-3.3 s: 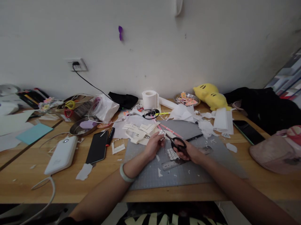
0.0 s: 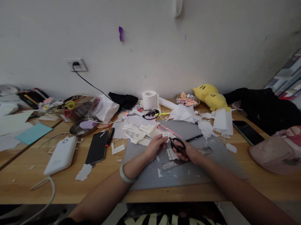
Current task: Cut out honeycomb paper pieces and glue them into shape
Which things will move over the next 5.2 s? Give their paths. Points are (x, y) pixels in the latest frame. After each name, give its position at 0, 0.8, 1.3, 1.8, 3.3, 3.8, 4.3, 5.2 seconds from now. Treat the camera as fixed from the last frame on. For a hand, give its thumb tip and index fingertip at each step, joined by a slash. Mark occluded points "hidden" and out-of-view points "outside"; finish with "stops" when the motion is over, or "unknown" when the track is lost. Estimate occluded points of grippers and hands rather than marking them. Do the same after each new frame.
small honeycomb-patterned paper piece: (165, 136) (165, 138) (164, 136) (164, 137) (159, 132) (158, 130) (159, 131) (161, 133)
left hand: (168, 136)/(166, 141) (168, 136)/(168, 142) (166, 135)/(168, 137) (166, 135)/(168, 136) (160, 130)/(162, 130) (159, 130)/(161, 131) (160, 129)/(159, 133) (163, 132)/(164, 135)

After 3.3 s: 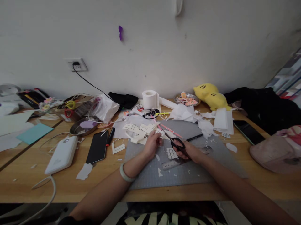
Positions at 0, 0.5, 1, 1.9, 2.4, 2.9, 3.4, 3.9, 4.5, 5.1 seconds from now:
black-handled scissors: (173, 141) (172, 141) (172, 143) (174, 141) (174, 140) (174, 140) (174, 141) (179, 136) (185, 128) (183, 124)
small honeycomb-patterned paper piece: (159, 132) (158, 130) (160, 130) (161, 133) (160, 132) (159, 131) (160, 132) (160, 132) (167, 136) (170, 139)
left hand: (161, 130)/(163, 130) (159, 129)/(161, 130) (160, 128)/(159, 133) (163, 132)/(164, 134) (162, 131)/(164, 132) (161, 130)/(163, 131) (162, 131)/(164, 132) (162, 131)/(164, 134) (166, 134)/(166, 138) (171, 140)/(165, 140)
right hand: (172, 139)/(176, 150) (171, 141)/(176, 151) (171, 143)/(175, 151) (173, 139)/(175, 149) (173, 139)/(176, 148) (174, 139)/(176, 149) (173, 139)/(176, 150) (175, 135)/(177, 143) (176, 138)/(176, 136) (182, 134)/(180, 135)

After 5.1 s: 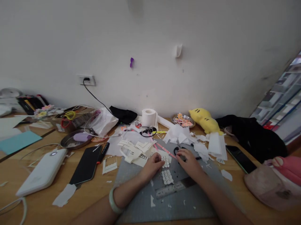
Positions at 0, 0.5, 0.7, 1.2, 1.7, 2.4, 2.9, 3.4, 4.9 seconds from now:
small honeycomb-patterned paper piece: (166, 161) (167, 161) (166, 161) (164, 162) (162, 156) (160, 152) (158, 154) (165, 158) (164, 158)
white tissue sheet: (176, 134) (177, 134) (175, 130) (164, 143) (164, 146) (165, 146) (165, 142) (161, 144) (168, 151)
left hand: (167, 162)/(160, 162) (167, 162)/(163, 160) (166, 163)/(161, 163) (162, 162)/(159, 158) (163, 157)/(161, 156) (160, 154)/(158, 155) (160, 154)/(157, 156) (165, 158)/(163, 158) (160, 158)/(163, 159)
right hand: (178, 156)/(176, 157) (182, 135)/(183, 133) (182, 124)/(184, 123) (168, 146)/(169, 147) (168, 156)/(167, 157) (167, 140)/(168, 142) (172, 141)/(172, 134) (170, 152)/(165, 154) (167, 157)/(168, 159)

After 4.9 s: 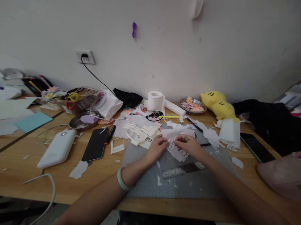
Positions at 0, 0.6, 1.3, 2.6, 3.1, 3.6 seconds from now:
black-handled scissors: hidden hidden hidden (185, 130) (185, 131) (189, 135)
small honeycomb-patterned paper piece: (172, 143) (174, 145) (172, 147) (161, 131) (163, 134) hidden
white tissue sheet: (178, 137) (179, 138) (179, 137) (166, 123) (168, 130) (170, 132)
left hand: (168, 143)/(170, 143) (166, 149)/(171, 139) (168, 148)/(174, 142) (161, 134)/(161, 128) (163, 137)/(163, 130) (165, 140)/(167, 135)
right hand: (175, 142)/(177, 144) (177, 145)/(178, 148) (176, 148)/(176, 148) (193, 133)/(192, 133) (184, 134)/(189, 133) (188, 136)/(193, 138)

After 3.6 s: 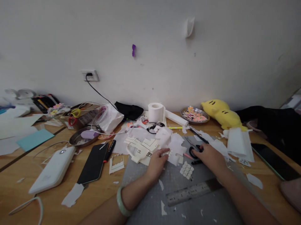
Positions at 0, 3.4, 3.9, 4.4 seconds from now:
black-handled scissors: (193, 148) (180, 155) stops

